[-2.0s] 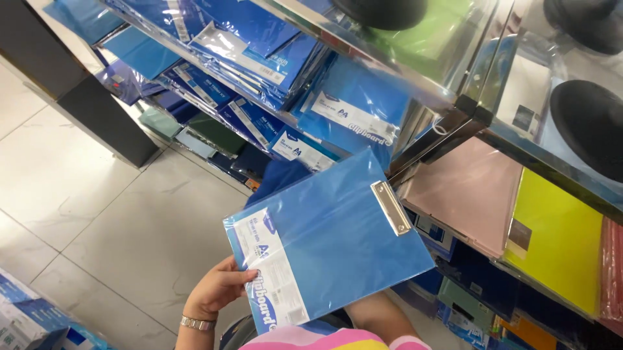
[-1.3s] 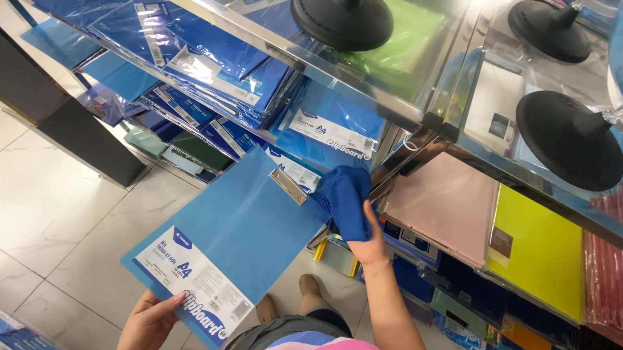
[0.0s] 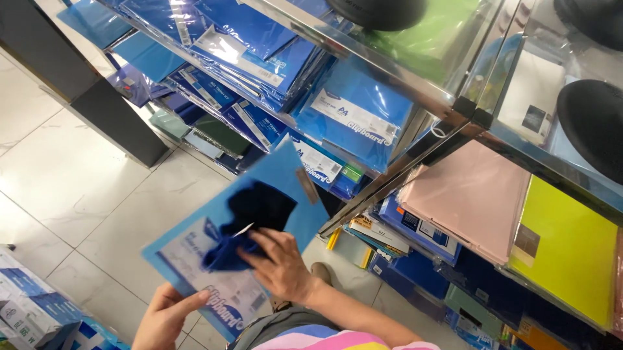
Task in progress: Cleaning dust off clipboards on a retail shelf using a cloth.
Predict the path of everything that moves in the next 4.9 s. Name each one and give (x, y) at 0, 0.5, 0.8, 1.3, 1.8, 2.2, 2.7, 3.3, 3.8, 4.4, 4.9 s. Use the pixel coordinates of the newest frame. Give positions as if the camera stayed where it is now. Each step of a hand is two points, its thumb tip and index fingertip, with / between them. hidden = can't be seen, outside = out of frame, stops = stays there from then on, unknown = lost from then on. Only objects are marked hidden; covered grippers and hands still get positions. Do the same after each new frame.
dark blue cleaning cloth: (248, 222) (330, 254) (331, 246) (325, 254) (325, 257) (318, 257) (335, 255) (345, 239) (338, 223) (296, 162) (305, 158)
light blue A4 clipboard with white label: (238, 238) (269, 201) (286, 162) (348, 121) (359, 114) (373, 127) stops
blue clipboard with white and cyan label: (268, 17) (268, 17) (268, 17) (268, 17) (268, 17) (268, 17) (268, 17) (319, 18) (306, 6) (270, 5) (291, 4)
left hand: (204, 296)/(207, 279) (215, 261)/(216, 243) (249, 219)/(251, 203) (320, 153)/(321, 142) (327, 128)/(331, 155) (308, 107)/(296, 119) (282, 53)/(225, 33) (264, 53)/(221, 31) (263, 30)/(266, 31) (258, 27)/(265, 26) (295, 25)/(303, 23)
right hand: (253, 271)/(242, 250) (333, 235)/(334, 225) (335, 247)/(334, 238) (331, 250)/(329, 243) (332, 254)/(327, 247) (325, 250)/(320, 244) (342, 248)/(338, 243) (353, 230)/(353, 227) (351, 213)/(344, 202) (301, 151)/(312, 116) (307, 151)/(350, 132)

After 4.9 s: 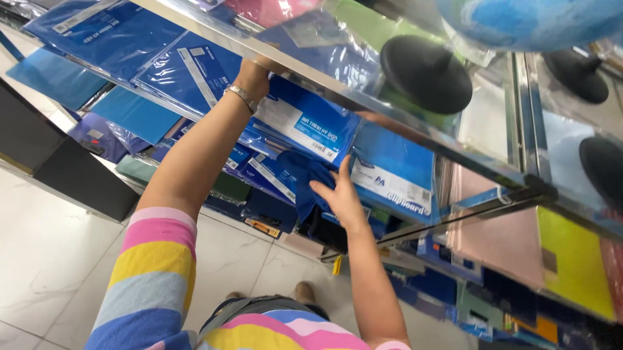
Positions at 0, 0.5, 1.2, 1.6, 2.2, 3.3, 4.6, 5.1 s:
dark blue cleaning cloth: (310, 190) (337, 199) (210, 203) (182, 153) (281, 216) (339, 241) (333, 202) (331, 211)
blue clipboard with white and cyan label: (311, 53) (258, 99) (208, 204) (205, 239) (183, 212) (326, 98) (334, 109) (334, 110)
left hand: (273, 49)/(280, 45) (197, 104)/(199, 101) (165, 293)/(164, 256) (159, 319)/(159, 285) (145, 308)/(139, 268) (285, 119)/(286, 112) (277, 121)/(261, 106) (245, 109)/(224, 103)
right hand: (312, 183)/(351, 155) (358, 193)/(358, 168) (192, 277)/(181, 241) (167, 220)/(160, 178) (281, 218)/(275, 203) (357, 239)/(355, 227) (343, 199)/(364, 171) (345, 211)/(362, 182)

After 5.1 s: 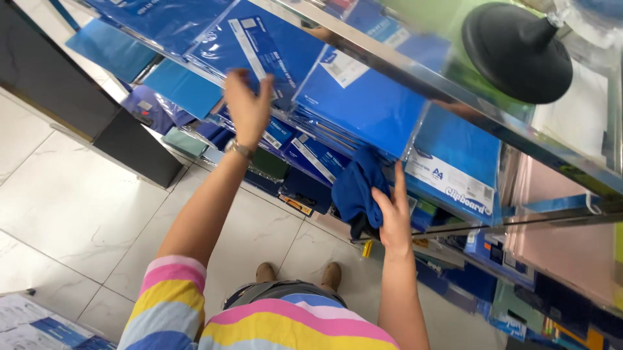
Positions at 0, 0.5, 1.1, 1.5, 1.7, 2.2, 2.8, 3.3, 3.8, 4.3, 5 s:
dark blue cleaning cloth: (360, 192) (350, 219) (320, 213) (316, 202) (314, 196) (309, 183) (208, 184) (178, 227) (289, 216) (295, 217) (281, 216)
blue clipboard with white barcode strip: (263, 51) (263, 56) (198, 121) (249, 218) (262, 213) (204, 218) (232, 232) (203, 230) (165, 170) (246, 85) (267, 78)
left hand: (278, 78)/(257, 71) (241, 76)/(242, 84) (162, 181)/(162, 163) (190, 265)/(196, 246) (205, 265)/(213, 249) (172, 276)/(169, 258) (216, 271)/(215, 259) (197, 283)/(192, 267) (169, 242)/(155, 222) (229, 113)/(223, 110) (256, 111)/(247, 136)
right hand: (375, 193)/(396, 163) (369, 215)/(366, 198) (342, 200)/(321, 193) (313, 160)/(275, 164) (284, 180)/(251, 182) (329, 171)/(310, 166) (215, 231)/(196, 210) (202, 277)/(180, 257) (297, 208)/(293, 201) (299, 211)/(294, 205) (285, 206)/(282, 201)

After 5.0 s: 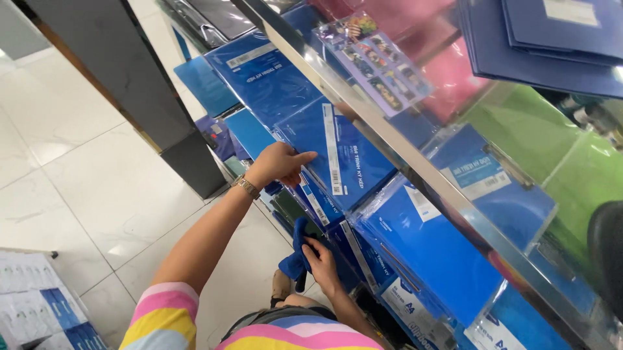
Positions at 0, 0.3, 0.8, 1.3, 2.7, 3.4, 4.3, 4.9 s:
dark blue cleaning cloth: (296, 255) (293, 254) (297, 257) (285, 216) (300, 196) (168, 194) (266, 190) (287, 222)
blue clipboard with white barcode strip: (346, 148) (363, 154) stops
blue clipboard with white barcode strip: (265, 73) (265, 73) (262, 81) (171, 153) (159, 209) (152, 218) (136, 210) (244, 106)
left hand: (313, 154)/(295, 173) (263, 96)/(248, 114) (223, 96)/(227, 94) (132, 200)/(129, 177) (143, 252)/(141, 221) (177, 259)/(167, 228) (147, 260)/(134, 234) (230, 129)/(225, 104)
right hand: (304, 246)/(302, 239) (301, 246)/(297, 239) (308, 245)/(302, 240) (314, 203)/(293, 194) (299, 172)/(277, 164) (174, 248)/(159, 217) (264, 202)/(265, 190) (291, 225)/(290, 215)

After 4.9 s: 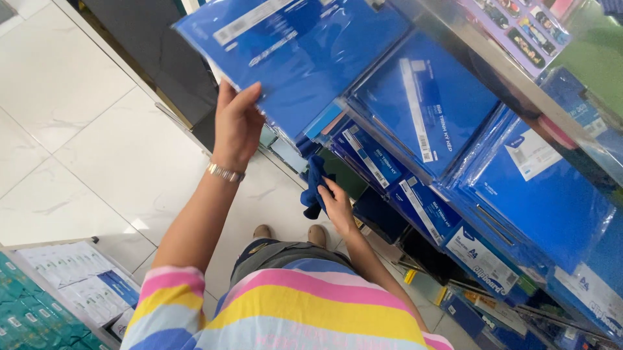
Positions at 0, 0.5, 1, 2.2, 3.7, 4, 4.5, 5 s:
dark blue cleaning cloth: (313, 185) (327, 196) (325, 200) (332, 214) (246, 147) (289, 183) (299, 190) (308, 196)
blue clipboard with white barcode strip: (292, 49) (335, 12) (347, 7) (337, 1) stops
light blue clipboard with pale yellow label: (307, 99) (307, 99) (307, 99) (279, 108) (191, 135) (234, 150) (249, 189) (255, 190)
left hand: (256, 88)/(245, 61) (315, 37)/(311, 33) (319, 39)/(301, 62) (254, 132)/(258, 123) (208, 216)/(198, 195) (208, 214)/(208, 194) (195, 238)/(205, 219) (210, 227)/(218, 214)
right hand: (319, 187)/(315, 178) (333, 196)/(334, 189) (328, 200)/(326, 194) (346, 208)/(342, 202) (219, 198)/(230, 158) (301, 154)/(265, 145) (282, 164)/(251, 156) (325, 161)/(296, 151)

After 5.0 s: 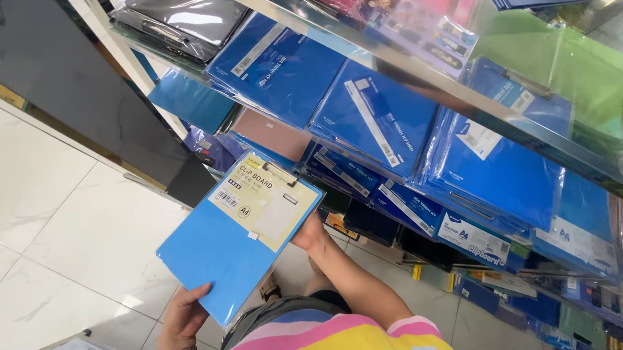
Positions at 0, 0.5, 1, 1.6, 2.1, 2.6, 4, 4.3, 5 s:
dark blue cleaning cloth: (293, 225) (302, 227) (325, 234) (334, 239) (332, 242) (339, 243) (277, 141) (236, 198) (255, 145)
light blue clipboard with pale yellow label: (241, 233) (246, 182) (252, 123) (257, 128) (252, 132) stops
dark indigo clipboard with yellow sticker: (343, 170) (343, 170) (343, 170) (343, 170) (343, 170) (324, 170) (206, 229) (193, 209) (217, 238)
left hand: (207, 284)/(212, 268) (236, 223)/(237, 212) (251, 142)/(252, 134) (260, 153)/(259, 152) (288, 174)/(291, 188) (305, 173)/(310, 180) (236, 258)/(232, 237) (222, 252)/(219, 237) (195, 278)/(198, 259)
right hand: (299, 190)/(269, 188) (319, 216)/(301, 214) (347, 226)/(331, 222) (354, 232)/(340, 228) (353, 234)/(336, 230) (361, 238)/(347, 231) (253, 170)/(259, 145) (233, 250)/(223, 225) (303, 166)/(277, 167)

